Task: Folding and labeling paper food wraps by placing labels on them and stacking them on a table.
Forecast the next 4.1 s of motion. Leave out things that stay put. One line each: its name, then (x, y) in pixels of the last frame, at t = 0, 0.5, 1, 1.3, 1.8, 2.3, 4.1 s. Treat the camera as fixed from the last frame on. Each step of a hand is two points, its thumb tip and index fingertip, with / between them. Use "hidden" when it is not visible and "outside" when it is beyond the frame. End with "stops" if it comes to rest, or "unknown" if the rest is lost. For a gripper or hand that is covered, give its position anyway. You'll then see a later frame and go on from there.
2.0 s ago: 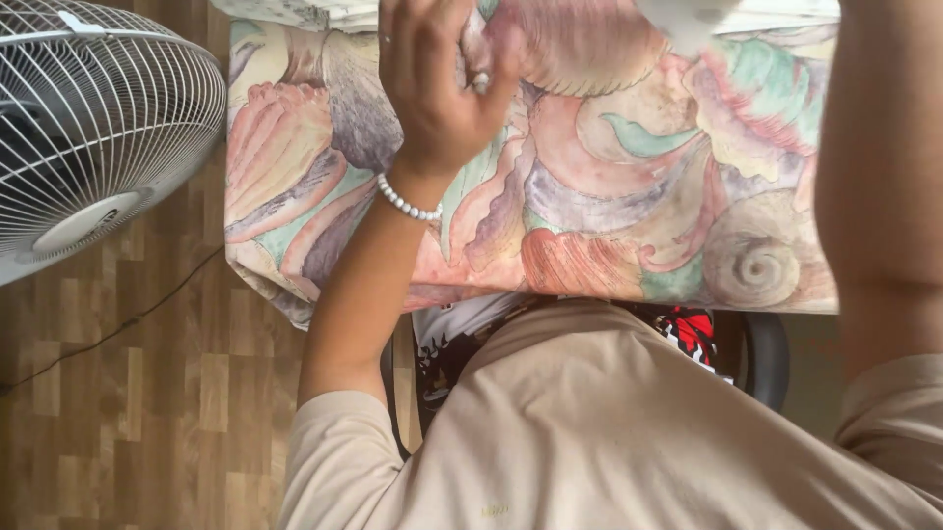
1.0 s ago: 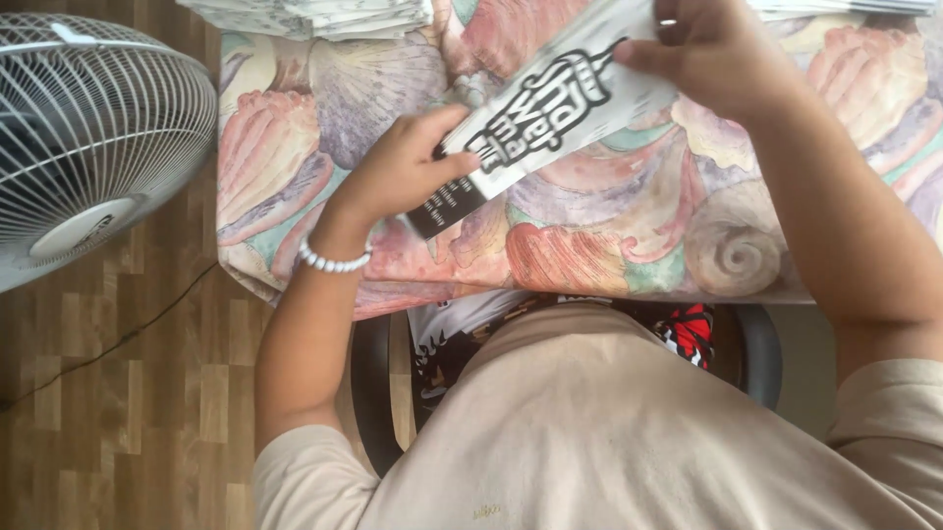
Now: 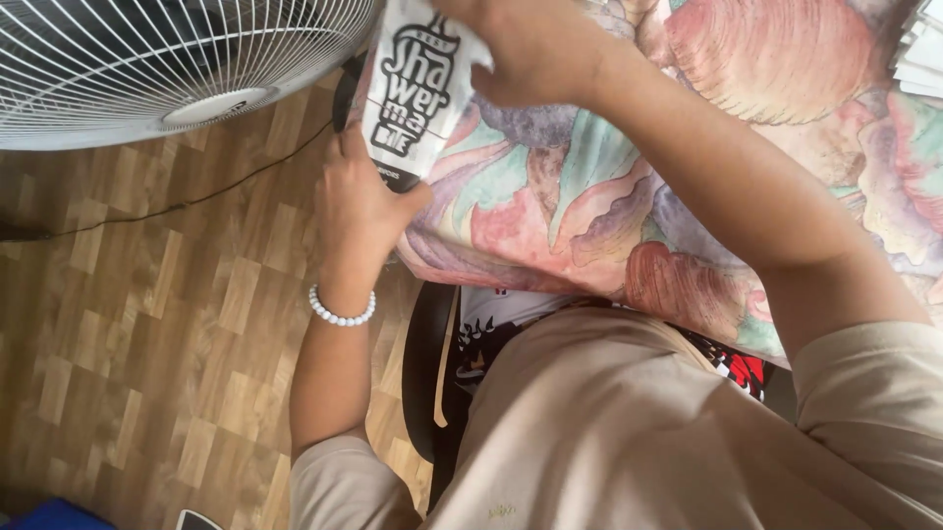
bundle of folded shawarma wrappers: (413, 91) (408, 110) (406, 103) (418, 84) (427, 87) (426, 75) (607, 67)
left hand: (421, 188)/(356, 116) (425, 187)/(366, 147) (440, 146)/(355, 90) (435, 167)/(400, 110) (427, 168)/(396, 155) (426, 164)/(400, 145) (925, 110)/outside
right hand: (486, 56)/(451, 26) (460, 131)/(369, 106) (417, 103)/(384, 59) (441, 103)/(403, 64) (454, 123)/(424, 7) (486, 59)/(435, 5) outside

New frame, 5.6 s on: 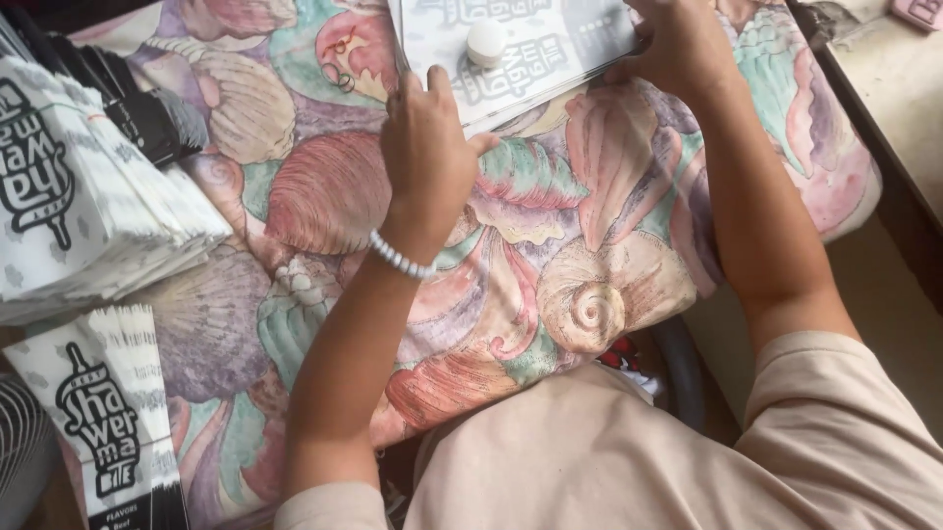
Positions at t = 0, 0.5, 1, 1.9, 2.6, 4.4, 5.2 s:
flat printed wrapper sheet: (516, 52) (516, 52) (516, 52) (507, 57) (502, 62) (498, 68) (479, 136)
left hand: (492, 139)/(437, 82) (400, 494)/(406, 473) (470, 96)/(465, 87) (455, 115)/(417, 83) (451, 109)/(434, 86) unknown
right hand: (611, 85)/(619, 15) (655, 46)/outside (502, 101)/(489, 81) (481, 85)/(489, 82) (471, 106)/(483, 96) (476, 78)/(494, 60) (564, 115)/(548, 76)

